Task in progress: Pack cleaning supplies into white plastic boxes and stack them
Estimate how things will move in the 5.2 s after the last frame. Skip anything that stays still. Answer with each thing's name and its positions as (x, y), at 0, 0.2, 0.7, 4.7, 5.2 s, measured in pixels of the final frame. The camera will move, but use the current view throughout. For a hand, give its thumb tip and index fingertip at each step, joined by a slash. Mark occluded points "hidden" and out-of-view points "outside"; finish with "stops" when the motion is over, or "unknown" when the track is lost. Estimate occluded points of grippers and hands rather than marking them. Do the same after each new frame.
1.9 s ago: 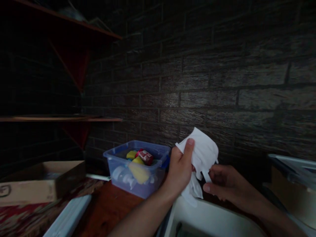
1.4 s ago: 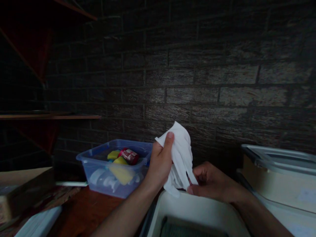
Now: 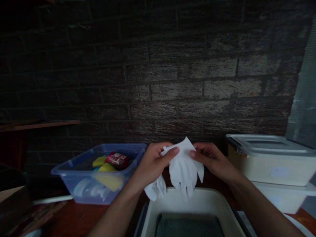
white fabric glove: (184, 165) (183, 172) (182, 170) outside outside
white fabric glove: (156, 188) (153, 192) (144, 203) (136, 213) hidden
left hand: (180, 150)/(181, 157) (181, 153)/(179, 161) (177, 148)/(176, 152) outside unknown
right hand: (189, 156)/(186, 160) (187, 154)/(184, 161) (193, 187)/(184, 181) outside outside

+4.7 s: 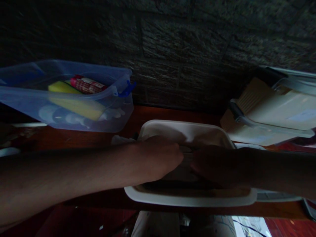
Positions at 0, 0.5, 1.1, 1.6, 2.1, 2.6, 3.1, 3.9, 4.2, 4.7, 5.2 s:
white fabric glove: (182, 169) (183, 169) (196, 182) stops
white fabric glove: (121, 140) hidden hidden (192, 119) (208, 86) (191, 68) (193, 85) (204, 82) (215, 74) (223, 91) (205, 113)
right hand: (194, 169)/(192, 171) (198, 169)/(198, 170) (198, 151)/(201, 154) (205, 158)/(186, 118) (220, 56)/(203, 89) (215, 108)/(201, 69) (269, 16)/(236, 60) (229, 72)/(214, 90) (256, 33)/(236, 63) (245, 55)/(231, 76) (223, 83)/(215, 97)

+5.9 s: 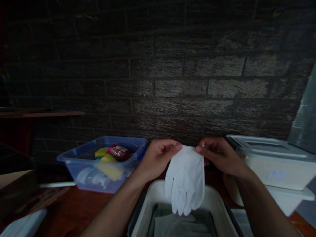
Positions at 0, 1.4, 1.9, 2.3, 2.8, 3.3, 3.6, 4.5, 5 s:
white fabric glove: (186, 176) (188, 157) (178, 158) (186, 154) (186, 153) (188, 158) (186, 151) (187, 154) (182, 154)
left hand: (182, 146)/(183, 153) (177, 141)/(174, 152) (168, 135)/(167, 145) (173, 141)/(171, 150) (167, 135)/(167, 143) (182, 143)/(186, 149) (173, 138)/(171, 150) (178, 140)/(176, 152) (181, 142)/(182, 141)
right hand: (196, 149)/(201, 158) (201, 135)/(199, 142) (189, 144)/(188, 149) (203, 134)/(202, 141) (201, 136)/(198, 142) (202, 136)/(199, 141) (206, 133)/(203, 140) (204, 134)/(200, 141) (191, 138)/(187, 142)

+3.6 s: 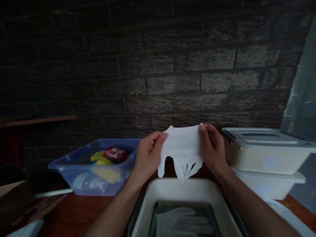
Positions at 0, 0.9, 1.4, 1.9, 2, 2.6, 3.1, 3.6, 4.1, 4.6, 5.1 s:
white fabric glove: (182, 147) (183, 150) (178, 150) (177, 141) (178, 143) (182, 146) (184, 150) (180, 151) (175, 159) (155, 151) (162, 155)
left hand: (168, 135)/(167, 148) (173, 137)/(172, 148) (177, 139)/(178, 137) (172, 136)/(170, 138) (175, 138)/(175, 137) (181, 145)/(184, 145) (183, 152)/(183, 153) (170, 136)/(174, 142) (165, 133)/(165, 136) (151, 126)/(151, 126) (152, 127)/(152, 126)
right hand: (201, 127)/(199, 135) (199, 129)/(196, 136) (187, 134)/(183, 138) (188, 132)/(187, 142) (185, 135)/(183, 143) (191, 132)/(188, 139) (190, 134)/(189, 142) (185, 140)/(182, 146) (182, 152)/(183, 156) (191, 140)/(191, 144) (183, 156)/(184, 166)

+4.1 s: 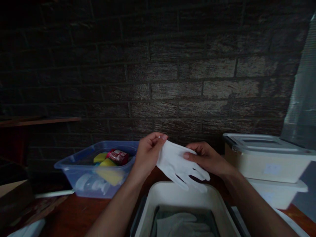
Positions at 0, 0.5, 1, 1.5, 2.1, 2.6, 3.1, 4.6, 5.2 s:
white fabric glove: (178, 163) (159, 154) (165, 158) (162, 152) (158, 156) (154, 155) (161, 155) (156, 150) (159, 156)
left hand: (168, 137)/(168, 140) (155, 130)/(155, 130) (156, 131)/(156, 130) (147, 127)/(147, 126) (154, 129)/(154, 128) (143, 125)/(144, 125) (150, 128)/(149, 128) (139, 124)/(138, 125) (158, 130)/(156, 129)
right hand: (185, 156)/(185, 160) (193, 144)/(193, 149) (185, 159)/(186, 169) (198, 150)/(198, 162) (174, 177)/(170, 168) (188, 169)/(189, 173) (192, 167)/(194, 170) (191, 162)/(191, 169) (183, 192)/(171, 162)

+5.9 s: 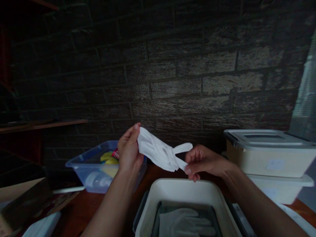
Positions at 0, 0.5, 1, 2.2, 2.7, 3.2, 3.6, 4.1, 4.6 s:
white fabric glove: (159, 151) (162, 158) (174, 170) (173, 173) (178, 163) (181, 164) (182, 169) (185, 186) (183, 188)
left hand: (141, 125)/(140, 125) (161, 132)/(161, 132) (174, 139)/(174, 137) (184, 150)/(185, 149) (172, 140)/(171, 137) (175, 147)/(173, 140) (165, 159)/(167, 151) (168, 167)/(170, 161) (169, 173)/(169, 178)
right hand: (187, 173)/(189, 174) (190, 175)/(182, 157) (178, 201)/(175, 188) (183, 181)/(175, 162) (186, 153)/(187, 156) (185, 158)/(184, 158) (184, 162)/(185, 165) (192, 181)/(190, 184) (191, 177)/(192, 182)

